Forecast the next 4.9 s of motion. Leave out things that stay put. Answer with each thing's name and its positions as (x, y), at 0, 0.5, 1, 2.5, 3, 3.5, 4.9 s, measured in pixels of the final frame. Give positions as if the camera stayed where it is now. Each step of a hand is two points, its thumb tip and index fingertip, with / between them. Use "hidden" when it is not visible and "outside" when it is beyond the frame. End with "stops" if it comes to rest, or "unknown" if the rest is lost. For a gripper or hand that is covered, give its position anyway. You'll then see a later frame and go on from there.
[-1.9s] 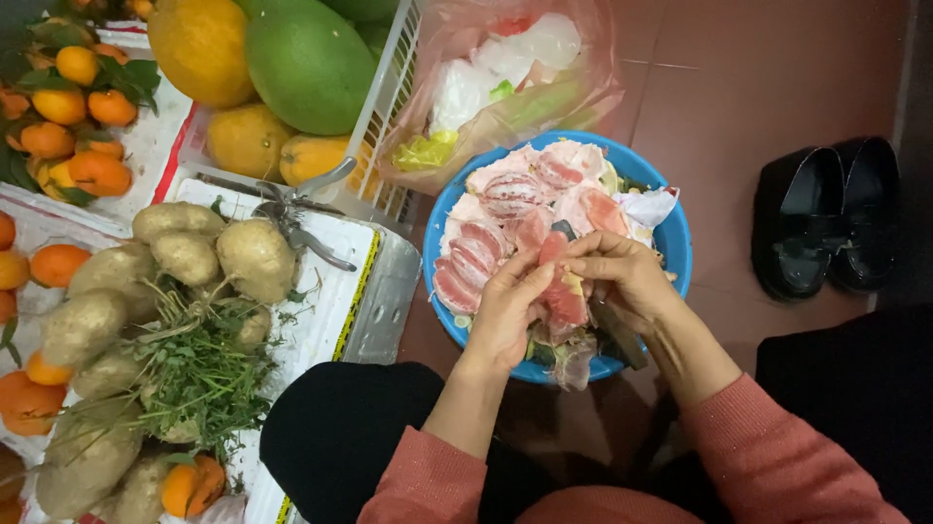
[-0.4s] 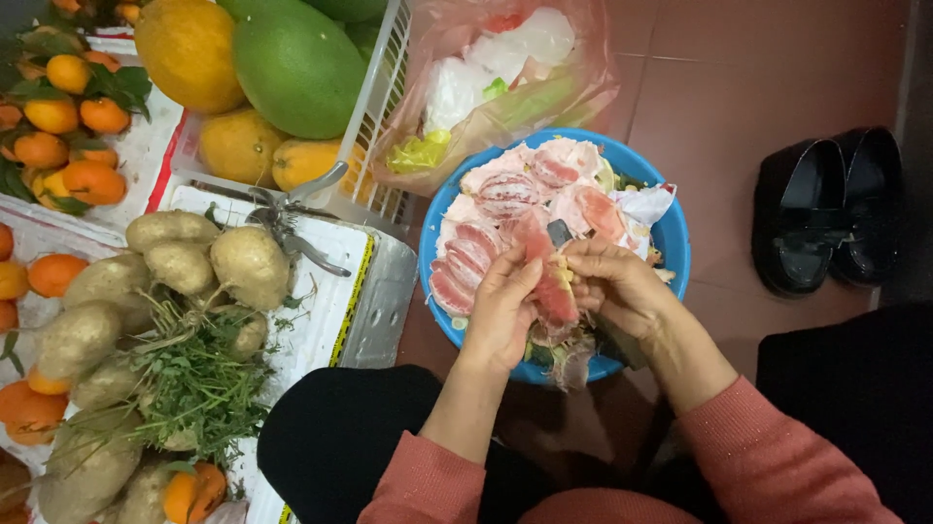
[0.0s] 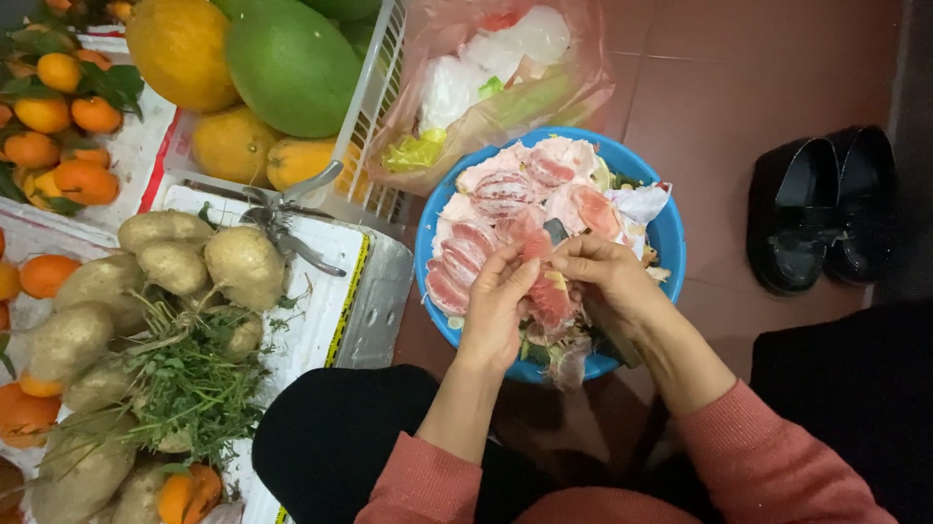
pink pomelo segment: (545, 282) (540, 282) (540, 281) (540, 269) (532, 264) (534, 267) (538, 269)
left hand: (538, 262)/(528, 242) (530, 260)/(519, 241) (527, 257)/(521, 238) (541, 272)/(520, 230) (538, 271)/(513, 227) (541, 275)/(517, 230) (545, 274)/(523, 228)
right hand: (552, 259)/(552, 258) (551, 267)/(554, 261) (567, 253)/(570, 245) (560, 262)/(556, 265) (560, 281)/(561, 274) (567, 285)/(565, 278) (562, 295)/(562, 289)

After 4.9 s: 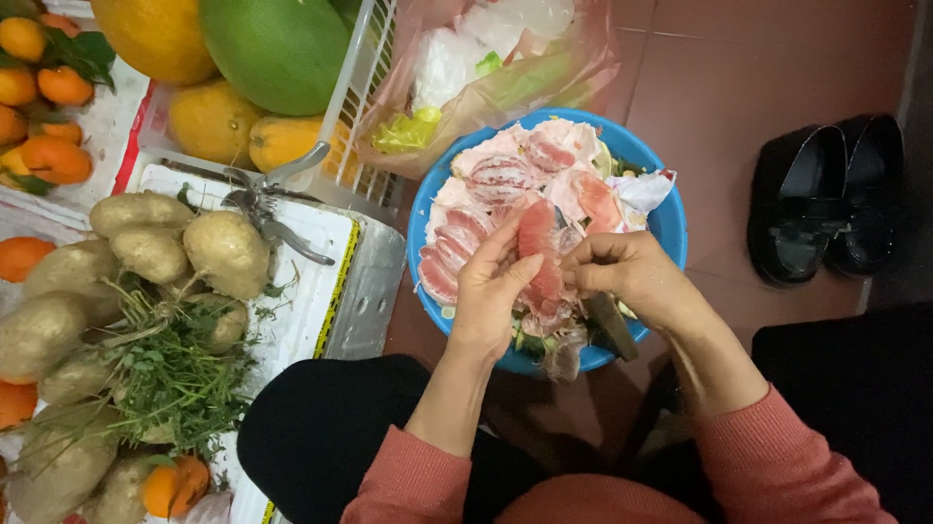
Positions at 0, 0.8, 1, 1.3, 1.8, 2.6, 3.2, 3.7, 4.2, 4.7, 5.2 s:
kitchen knife with wooden handle: (593, 291) (593, 291) (593, 291) (593, 291) (593, 291) (598, 287) (599, 282) (592, 290) (535, 315) (527, 306) (529, 304)
pink pomelo segment: (539, 253) (533, 246) (535, 248) (536, 247) (529, 243) (510, 256) (489, 252) (468, 250) stops
left hand: (548, 259)/(525, 210) (536, 252)/(515, 208) (535, 253)/(516, 211) (534, 252)/(517, 213) (524, 246)/(509, 207) (473, 228)/(509, 210) (446, 209)/(484, 209) (411, 212)/(466, 221) (420, 224)/(468, 202) (427, 227)/(462, 212) (430, 215)/(437, 216)
right hand: (564, 280)/(564, 274) (562, 275)/(561, 265) (560, 278)/(559, 269) (563, 279)/(561, 269) (560, 271)/(559, 261) (605, 283)/(602, 253) (600, 293)/(604, 240) (594, 304)/(592, 244) (568, 356)/(574, 282) (551, 342)/(556, 267) (556, 346)/(557, 268)

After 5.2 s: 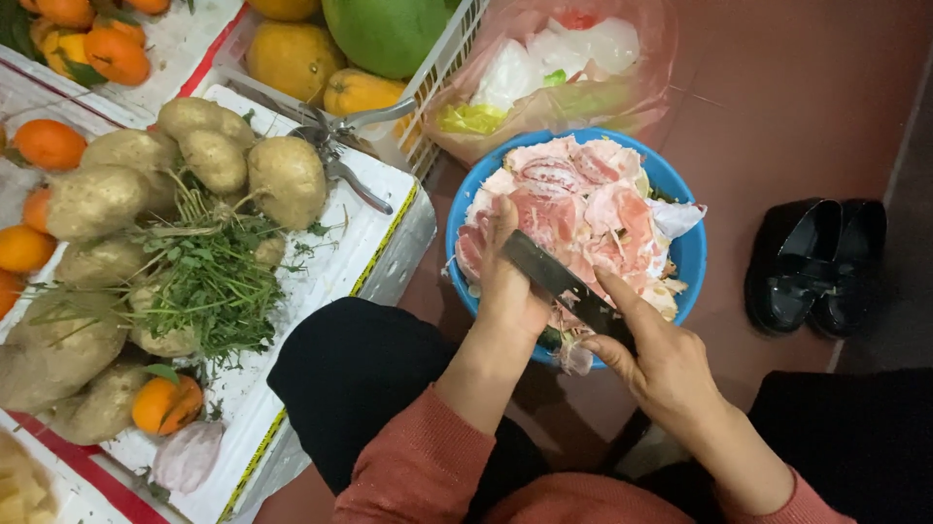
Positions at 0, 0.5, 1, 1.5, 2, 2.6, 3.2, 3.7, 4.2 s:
kitchen knife with wooden handle: (577, 297) (572, 277) (584, 304) (565, 281) (563, 271) (706, 227) (594, 276) stops
pink pomelo segment: (520, 233) (545, 274) (547, 275) (549, 276) (551, 277) (551, 257) (543, 253) (549, 255) (595, 262)
left hand: (505, 193)/(487, 203) (520, 222)/(524, 222) (497, 215)/(522, 196) (516, 234)/(521, 205) (523, 237)/(524, 203) (528, 221)/(540, 195) (510, 216)/(543, 214) (515, 214)/(532, 211) (575, 227)/(585, 191)
right hand: (588, 344)/(603, 272) (578, 318)/(590, 243) (594, 351)/(612, 284) (572, 329)/(588, 256) (568, 314)/(581, 244) (715, 232)/(699, 190) (613, 282)/(624, 249) (612, 272)/(628, 248) (605, 272)/(607, 235)

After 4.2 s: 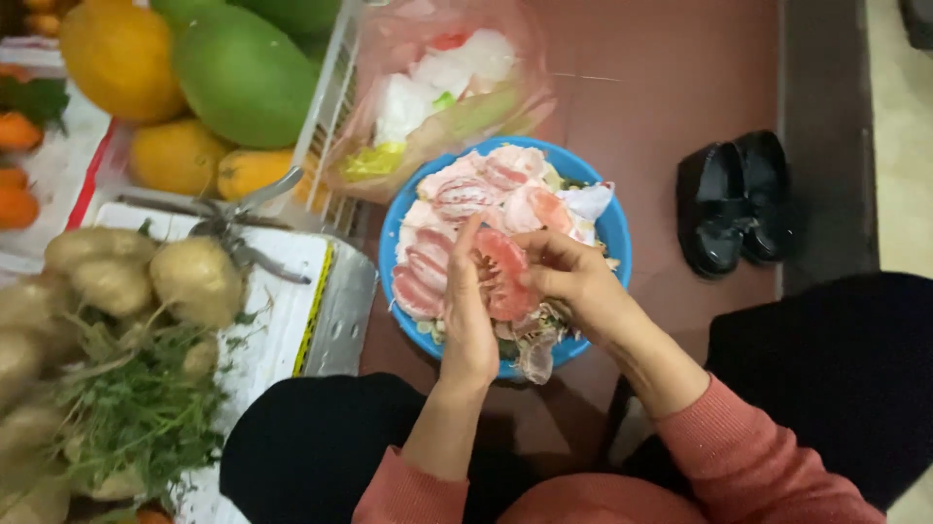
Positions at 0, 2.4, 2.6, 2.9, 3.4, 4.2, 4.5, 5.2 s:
kitchen knife with wooden handle: (533, 278) (533, 278) (533, 278) (533, 278) (533, 278) (536, 275) (559, 286) (533, 277)
pink pomelo segment: (504, 275) outside outside hidden hidden hidden hidden hidden
chunk of joined pomelo segments: (423, 274) (423, 274) (423, 274) (423, 274) (423, 274) (422, 251) (420, 252) (403, 266)
right hand: (520, 280)/(516, 244) outside outside outside (809, 270)/(826, 241) (553, 314)/(544, 282) (574, 322)/(574, 299) (540, 301)/(540, 282)

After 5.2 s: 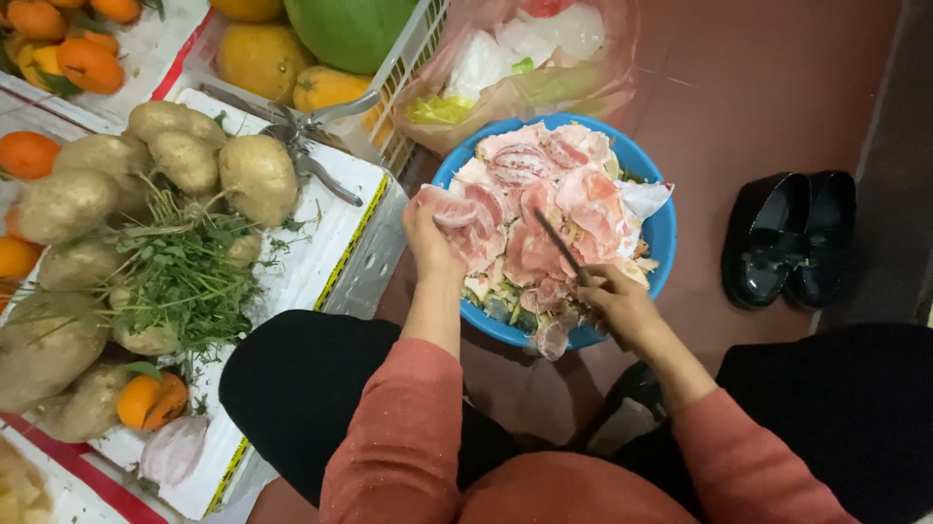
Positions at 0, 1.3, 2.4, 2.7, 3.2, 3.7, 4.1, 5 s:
kitchen knife with wooden handle: (577, 268) (569, 298) (552, 279) (556, 261) (584, 288) (568, 268) (571, 255) (585, 282)
pink pomelo segment: hidden (497, 207) (537, 230) (552, 233) (546, 233) (557, 239) (553, 258) (548, 268)
chunk of joined pomelo segments: (459, 224) (473, 240) stops
left hand: (426, 193)/(421, 189) (478, 173)/(496, 169) (523, 194)/(530, 190) (547, 203)/(547, 201) (534, 205)/(552, 195) (543, 211)/(549, 215) (556, 223)/(549, 230) (551, 226)/(555, 222)
right hand: (579, 293)/(582, 275) (579, 338)/(583, 294) (566, 314)/(575, 251) (578, 300)/(572, 252) (603, 334)/(621, 258) (581, 309)/(593, 235) (589, 294)/(576, 244) (593, 322)/(607, 250)

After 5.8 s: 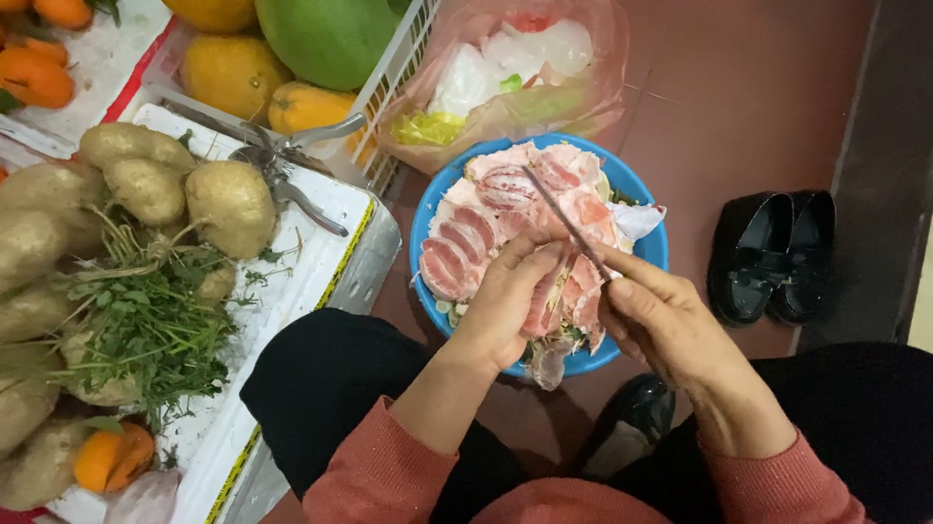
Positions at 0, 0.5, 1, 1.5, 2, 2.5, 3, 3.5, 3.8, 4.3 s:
kitchen knife with wooden handle: (589, 252) (624, 247) (608, 224) (576, 268) stops
pink pomelo segment: (550, 291) (549, 297) (558, 319) (536, 277) (536, 262) (536, 260) (562, 242) (562, 219) (514, 206) (484, 218)
left hand: (551, 252)/(565, 235) (559, 263)/(576, 240) (573, 307)/(592, 299) (531, 231)/(547, 236) (525, 218)/(531, 218) (522, 214)/(533, 219) (559, 226)/(559, 214) (542, 206)/(561, 197) (488, 182)/(523, 180) (490, 193)/(469, 175)
right hand: (618, 283)/(592, 245) (654, 260)/(620, 217) (623, 241)/(608, 211) (583, 264)/(596, 268) (551, 283)/(551, 268) (557, 266)/(554, 255) (585, 246)/(575, 242) (595, 212)/(582, 221) (578, 218)/(570, 223) (515, 258)/(517, 253)

